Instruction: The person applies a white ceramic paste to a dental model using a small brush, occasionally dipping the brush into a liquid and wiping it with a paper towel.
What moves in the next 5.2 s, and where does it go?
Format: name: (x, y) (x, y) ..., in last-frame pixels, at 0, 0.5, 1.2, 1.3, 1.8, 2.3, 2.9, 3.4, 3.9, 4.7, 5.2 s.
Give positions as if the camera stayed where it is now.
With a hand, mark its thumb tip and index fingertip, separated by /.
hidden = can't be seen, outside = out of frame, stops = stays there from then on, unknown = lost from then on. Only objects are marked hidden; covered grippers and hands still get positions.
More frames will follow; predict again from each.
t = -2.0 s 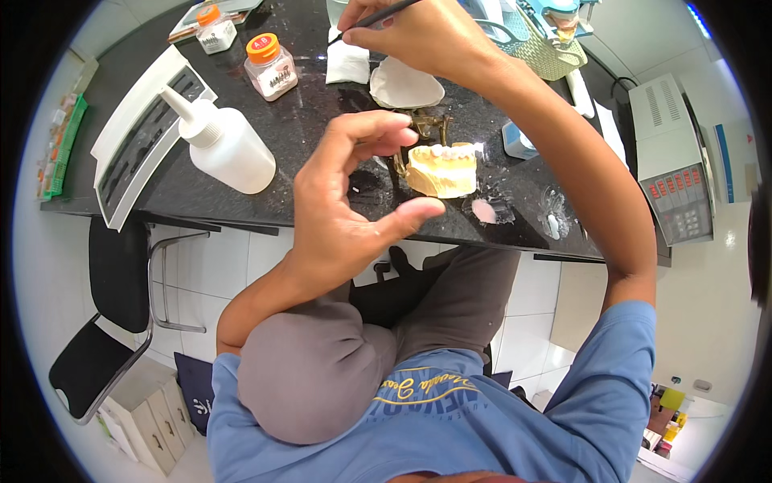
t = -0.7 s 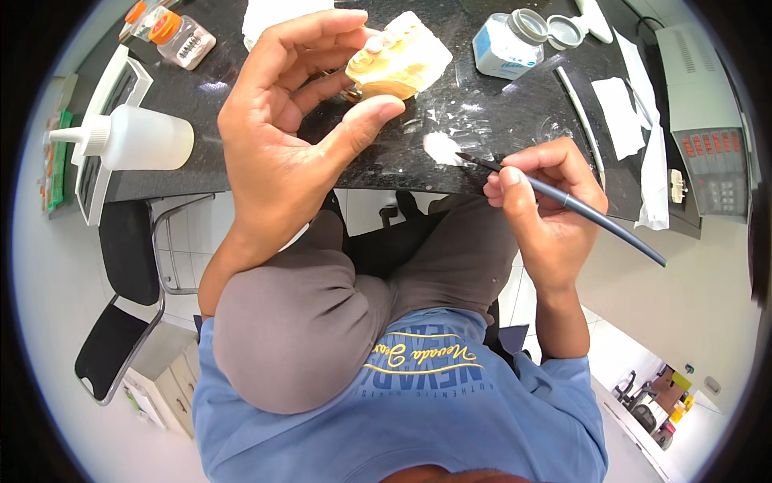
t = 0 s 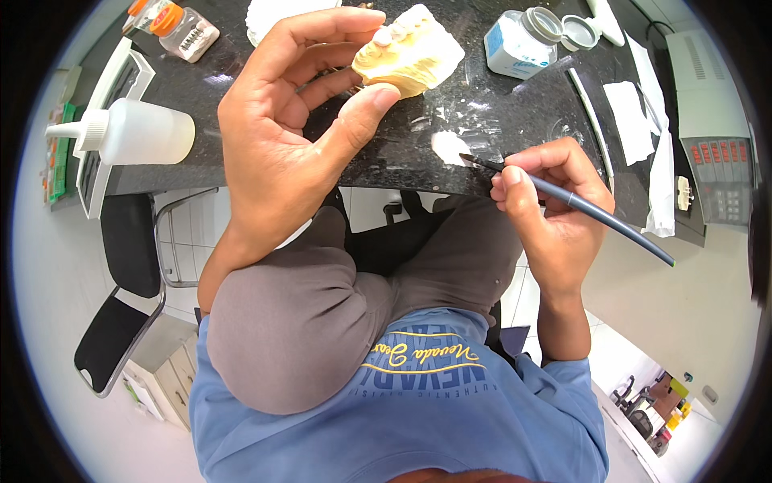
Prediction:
small dark-handled brush: (572, 200) (566, 200) (508, 156) (506, 156) (505, 157) (503, 158) (500, 159) stops
left hand: (386, 87)/(357, 17) (394, 93)/(377, 28) (400, 104)/(393, 32) stops
right hand: (504, 171)/(513, 167) (527, 188)/(542, 165) (461, 124)/(497, 101) (457, 122)/(491, 99) (458, 123)/(484, 101) unknown

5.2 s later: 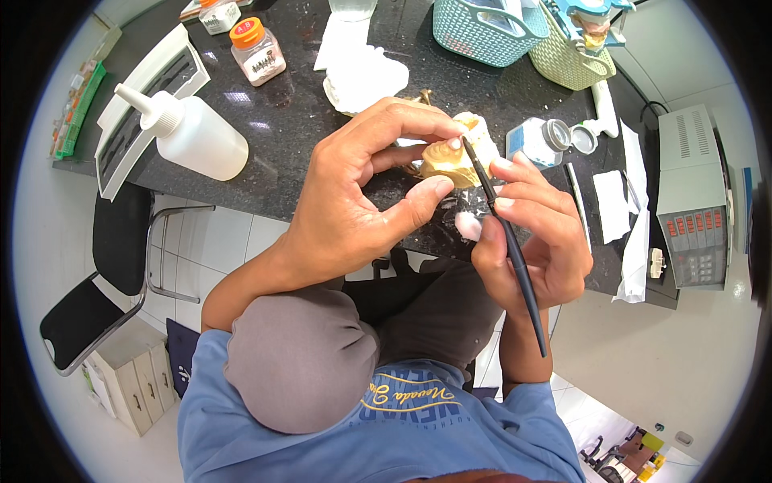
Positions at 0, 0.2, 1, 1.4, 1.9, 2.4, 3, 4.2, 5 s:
small dark-handled brush: (511, 237) (510, 238) (573, 277) (555, 280) (548, 278) (545, 280) (511, 245) (505, 240) (508, 239)
right hand: (483, 206)/(506, 199) (485, 206)/(507, 198) (542, 256)/(547, 236) (515, 259)/(519, 248) (506, 255)/(511, 242) (512, 265)/(522, 245) (480, 218)/(512, 212) (472, 218)/(505, 208) (475, 215)/(506, 205)

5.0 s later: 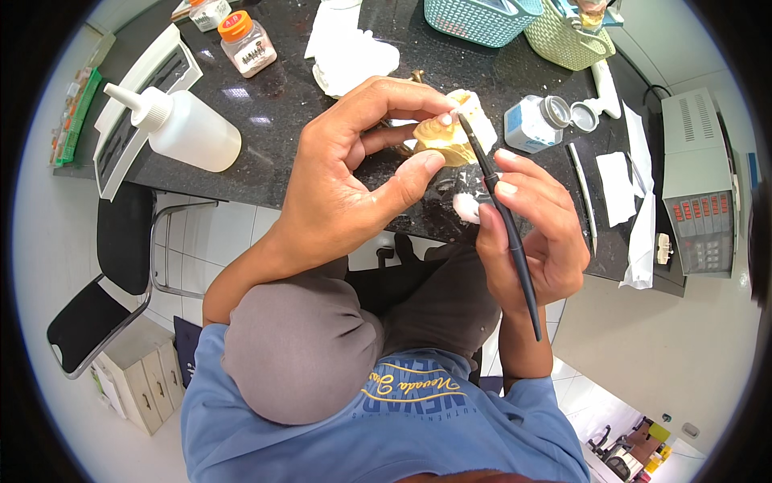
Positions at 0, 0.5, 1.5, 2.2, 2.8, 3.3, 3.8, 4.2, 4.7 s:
right hand: (473, 196)/(504, 184) (468, 199)/(500, 187) (478, 173)/(503, 165) (476, 174)/(497, 163) (478, 178)/(500, 167) (475, 170)/(497, 162) stops

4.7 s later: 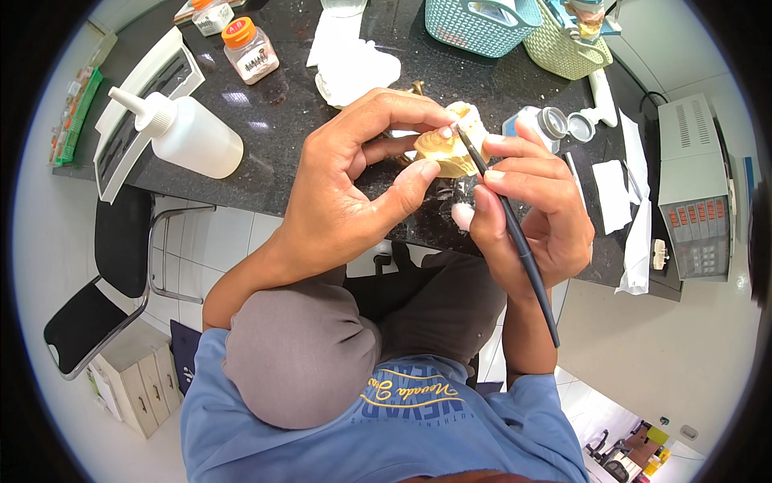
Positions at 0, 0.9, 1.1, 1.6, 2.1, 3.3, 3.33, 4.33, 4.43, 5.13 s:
small dark-handled brush: (515, 229) (518, 232) (517, 232) (515, 235) (518, 235) (516, 230) (515, 228) (538, 233) (555, 240) (610, 227)
folded white paper towel: (612, 196) (612, 196) (612, 196) (612, 196) (612, 196) (612, 196) (612, 196) (612, 196) (612, 196) (605, 180)
left hand: (428, 170)/(443, 119) (429, 169)/(443, 121) (430, 168)/(445, 119) (431, 169)/(446, 120) (431, 167)/(446, 118) (432, 167)/(443, 119) (432, 167)/(443, 119) (431, 163)/(441, 113) (427, 157)/(433, 105) (332, 122)/(333, 148)
right hand: (475, 181)/(496, 174) (475, 186)/(497, 179) (475, 186)/(497, 183) (473, 188)/(494, 185) (478, 184)/(498, 182) (474, 181)/(499, 177) (474, 182)/(499, 178) (498, 185)/(522, 179) (525, 196)/(553, 185) (606, 195)/(615, 187)

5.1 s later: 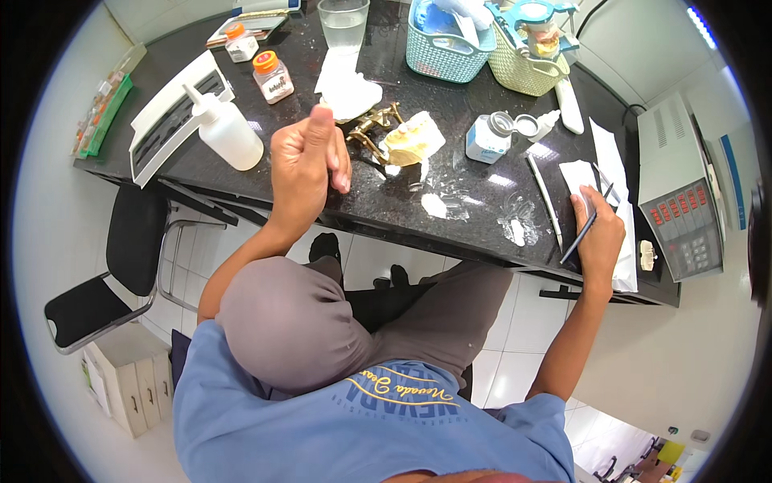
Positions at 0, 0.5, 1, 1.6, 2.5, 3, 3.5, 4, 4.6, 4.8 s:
small dark-handled brush: (586, 226) (637, 241) (508, 195) (461, 200) (633, 198) outside (428, 4) (365, 34) (586, 72) (552, 211)
yellow dental model on brass articulator: (413, 139) (413, 139) (418, 139) (406, 145) (419, 138) (391, 150) stops
folded white paper towel: (579, 185) (605, 172) (485, 114) (441, 132) (606, 165) (597, 170) (588, 175) (579, 179) stops
left hand: (335, 126)/(335, 146) (388, 143)/(363, 103) (412, 162)/(398, 101) (408, 159)/(399, 106) (425, 173)/(410, 112) (395, 180)/(383, 109) (335, 148)/(332, 173) (339, 137)/(330, 98) (391, 184)/(364, 101) (393, 181)/(372, 103)
right hand: (578, 196)/(588, 189) (636, 167)/(625, 172) (489, 131)/(499, 120) (437, 159)/(437, 133) (644, 154)/(648, 144) outside outside (350, 45)/(355, 41) (535, 48)/(527, 25) (519, 192)/(517, 175)

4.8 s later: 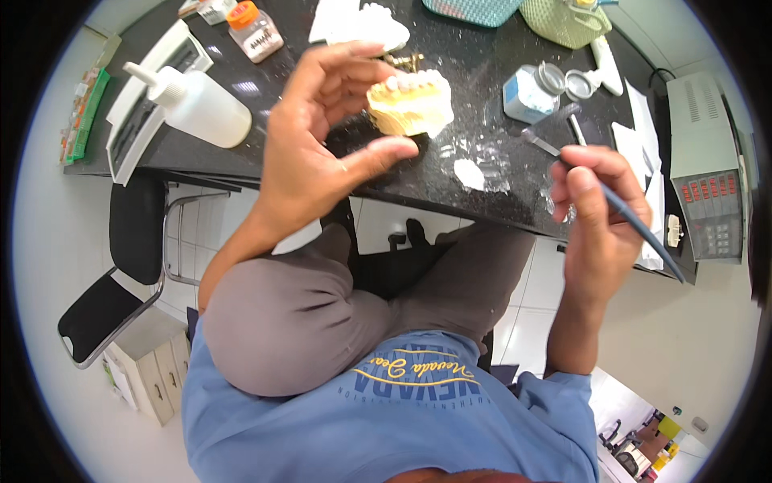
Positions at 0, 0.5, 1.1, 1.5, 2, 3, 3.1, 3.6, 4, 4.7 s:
small dark-handled brush: (612, 196) (565, 225) (555, 219) (527, 187) (488, 177) stops
yellow dental model on brass articulator: (410, 104) (411, 96) (416, 96) (429, 96) (426, 100) (425, 99) (426, 99) hidden hidden hidden
left hand: (413, 145)/(378, 45) (408, 133)/(372, 45) (419, 139)/(389, 53) (438, 140)/(415, 61) (435, 138)/(423, 68) stops
right hand: (576, 167)/(570, 143) (516, 198)/(522, 193) (510, 195)/(515, 187) (501, 190)/(532, 168) (453, 159)/(488, 143) (452, 158)/(484, 141) (450, 157)/(483, 141) (451, 156)/(482, 141) stops

